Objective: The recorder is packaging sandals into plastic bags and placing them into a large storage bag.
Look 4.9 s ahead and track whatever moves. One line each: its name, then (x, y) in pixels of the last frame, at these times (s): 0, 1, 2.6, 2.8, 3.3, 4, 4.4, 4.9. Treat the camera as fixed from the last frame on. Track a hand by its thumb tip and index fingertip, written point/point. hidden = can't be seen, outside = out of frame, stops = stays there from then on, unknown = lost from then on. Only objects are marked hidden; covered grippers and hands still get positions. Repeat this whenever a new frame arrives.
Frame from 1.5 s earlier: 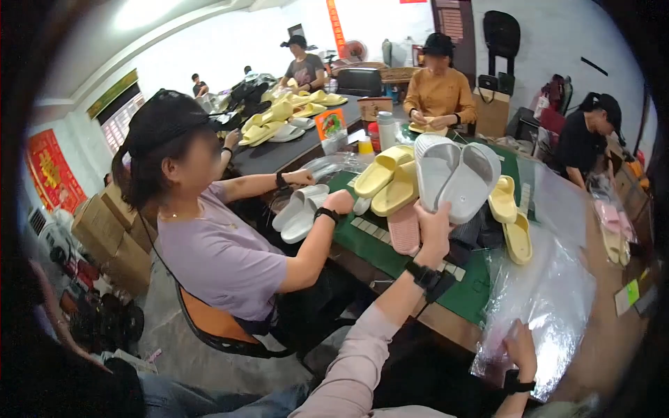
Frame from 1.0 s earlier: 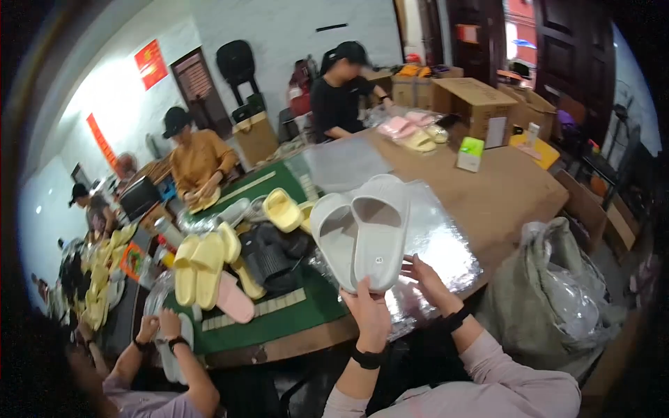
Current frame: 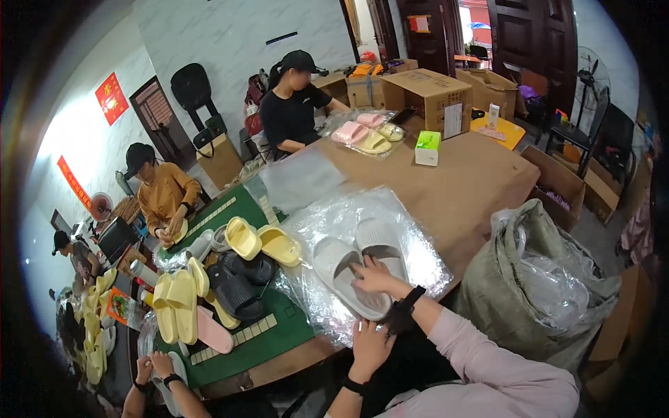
light gray pair of sandals: (361, 266) (386, 274) (386, 307) (383, 301) (355, 271) (385, 303) (572, 197) (581, 282)
clear plastic bag: (361, 256) (349, 256) (344, 264) (358, 263) (352, 277) (380, 296) (557, 221) (587, 278)
left hand: (394, 335)/(388, 323) (357, 323)/(351, 303) (346, 316)/(347, 297) (368, 330)/(372, 311) (384, 350)/(390, 333) (353, 299)/(368, 289) (502, 367)/(520, 338) (512, 335)/(519, 325)
right hand: (351, 283)/(350, 264) (419, 294)/(412, 276) (391, 330)/(396, 322) (389, 323)/(395, 317) (347, 290)/(345, 269) (381, 318)/(401, 258) (587, 295)/(605, 272) (626, 261)/(624, 248)

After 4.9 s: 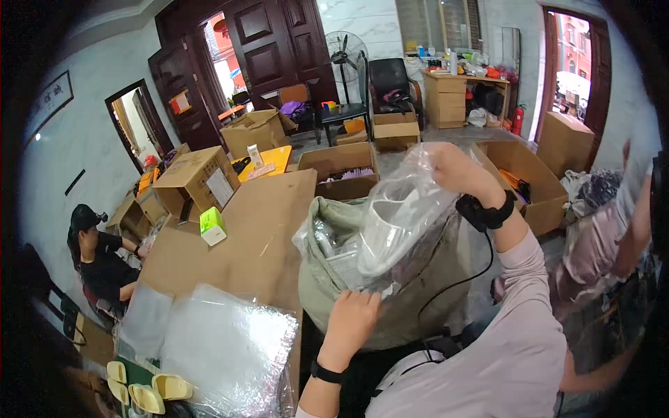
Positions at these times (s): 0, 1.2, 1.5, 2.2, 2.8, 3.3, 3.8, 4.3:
light gray pair of sandals: (395, 225) (346, 261) (345, 256) hidden hidden hidden hidden hidden
gray pair of sandals: hidden hidden hidden outside outside outside outside (150, 413)
clear plastic bag: (402, 214) (349, 263) (348, 260) hidden hidden hidden hidden hidden
left hand: (378, 311)/(374, 301) (369, 296)/(370, 285) (361, 297)/(364, 282) (365, 288)/(352, 268) (212, 403)/(194, 398) outside outside outside
right hand: (428, 168)/(415, 163) (360, 270)/(363, 272) (376, 279)/(363, 280) (405, 233)/(394, 224) (302, 388)/(293, 388) (269, 378)/(259, 378) (241, 376)/(231, 370) (170, 416)/(160, 409)

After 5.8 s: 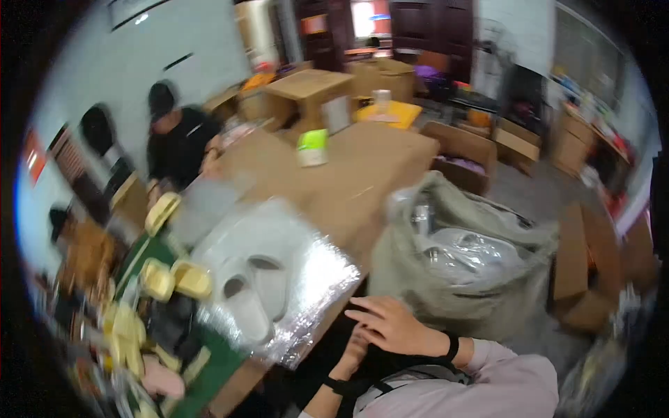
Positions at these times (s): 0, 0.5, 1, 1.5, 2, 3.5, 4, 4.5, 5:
gray pair of sandals: (256, 296) (256, 296) (256, 296) (256, 296) (256, 296) (265, 293) (277, 284) (277, 297) (296, 350)
clear plastic bag: (277, 277) (277, 277) (277, 277) (277, 277) (277, 277) (277, 277) (277, 277) (265, 277) (261, 278)
large green woven sack: (460, 261) (466, 262) (460, 254) (461, 248) (443, 254) stops
left hand: (362, 327)/(372, 318) (397, 319)/(410, 319) (393, 324)/(398, 321) (404, 331)/(410, 321) (380, 303)/(393, 300) (259, 324)/(242, 320) (259, 331)/(248, 319) (274, 349)/(262, 338) (266, 345)/(252, 332)
right hand: (363, 333)/(351, 314) (413, 312)/(429, 284) (422, 312)/(430, 286) (423, 300)/(434, 277) (383, 331)/(388, 301) (284, 290)/(279, 289) (275, 284)/(278, 280) (302, 305)/(285, 289) (334, 340)/(310, 342)

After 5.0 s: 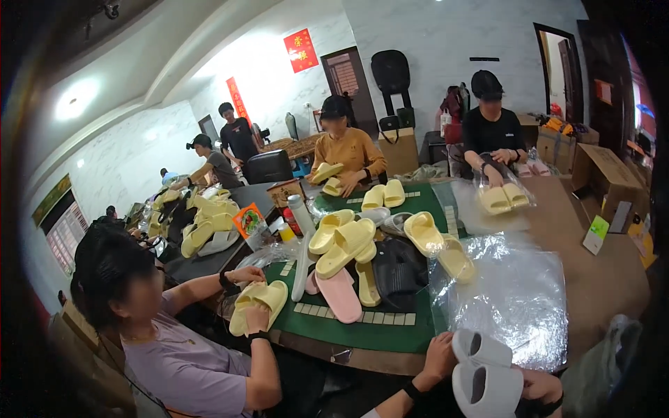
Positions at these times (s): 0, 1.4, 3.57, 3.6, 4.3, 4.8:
gray pair of sandals: (486, 376) (507, 311) hidden hidden hidden hidden
yellow pair of sandals: (340, 240) (340, 240) (340, 240) (340, 240) (338, 238) (398, 223)
clear plastic bag: (502, 303) (499, 317) hidden hidden hidden hidden
left hand: (459, 351)/(462, 334) (486, 394)/(503, 389) (545, 333)/(556, 316) (526, 317)/(535, 300) (349, 246)/(335, 240) (406, 234)/(401, 230)
right hand: (514, 392)/(498, 380) (495, 326)/(500, 317) (546, 386)/(558, 371) (527, 379)/(539, 363) (471, 374)/(481, 352) (472, 375)/(484, 351)

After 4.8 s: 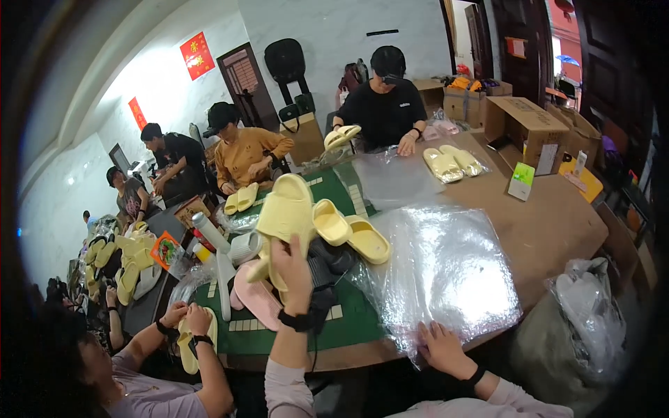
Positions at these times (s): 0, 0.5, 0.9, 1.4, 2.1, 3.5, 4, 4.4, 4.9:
yellow pair of sandals: (282, 225) (424, 266) (428, 279) (437, 280) (438, 277) (461, 346) (446, 364) (476, 331) (464, 297)
left hand: (294, 234)/(290, 230) (437, 267)/(421, 247) (399, 313)/(378, 290) (415, 309)/(398, 292) (441, 342)/(445, 326) (429, 324)/(430, 313) (423, 307)/(423, 298) (420, 321)/(425, 300) (440, 347)/(454, 326)
right hand: (421, 350)/(424, 324) (414, 350)/(414, 326) (432, 327)/(431, 315) (433, 294)/(425, 282) (436, 280)/(438, 270) (487, 371)/(475, 347) (467, 387)/(452, 372) (475, 343)/(471, 330) (461, 314)/(463, 296)

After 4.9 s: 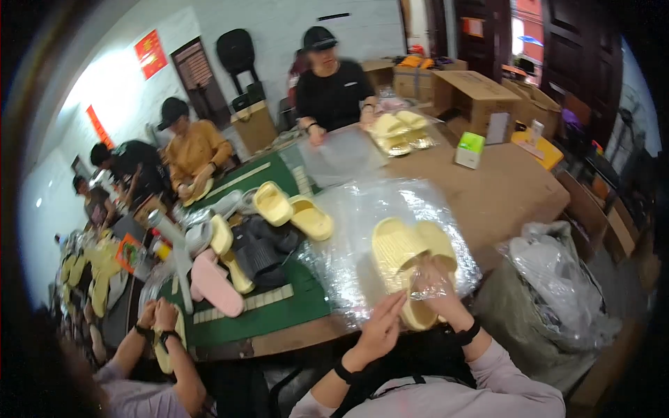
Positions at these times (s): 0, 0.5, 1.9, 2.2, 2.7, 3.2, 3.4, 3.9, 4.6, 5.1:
yellow pair of sandals: (414, 266) (386, 251) (651, 222) (616, 272) (587, 297) (593, 300) (591, 292) (579, 267) (597, 280) (597, 279)
clear plastic bag: (392, 256) (393, 256) (643, 254) (606, 272) (577, 298) (584, 301) (584, 293) (573, 270) (597, 288) (600, 284)
large green woven sack: (544, 308) (544, 308) (544, 308) (544, 308) (544, 308) (544, 308) (544, 308) (544, 308) (562, 318) (563, 317)
left hand: (395, 319)/(406, 296) (396, 320)/(391, 292) (519, 331)/(543, 305) (518, 330)/(532, 324) (519, 320)/(532, 302) (496, 271)/(504, 267) (493, 265)/(500, 261) (492, 253)/(504, 246) (502, 263)/(515, 253) (500, 258)/(501, 254)
right hand: (415, 284)/(416, 266) (408, 286)/(400, 267) (622, 316)/(634, 300) (612, 291)/(625, 283) (563, 286)/(562, 283) (561, 298)/(565, 301) (559, 305)/(565, 309) (540, 322)/(565, 300) (622, 293)/(623, 293) (638, 276)/(636, 280)

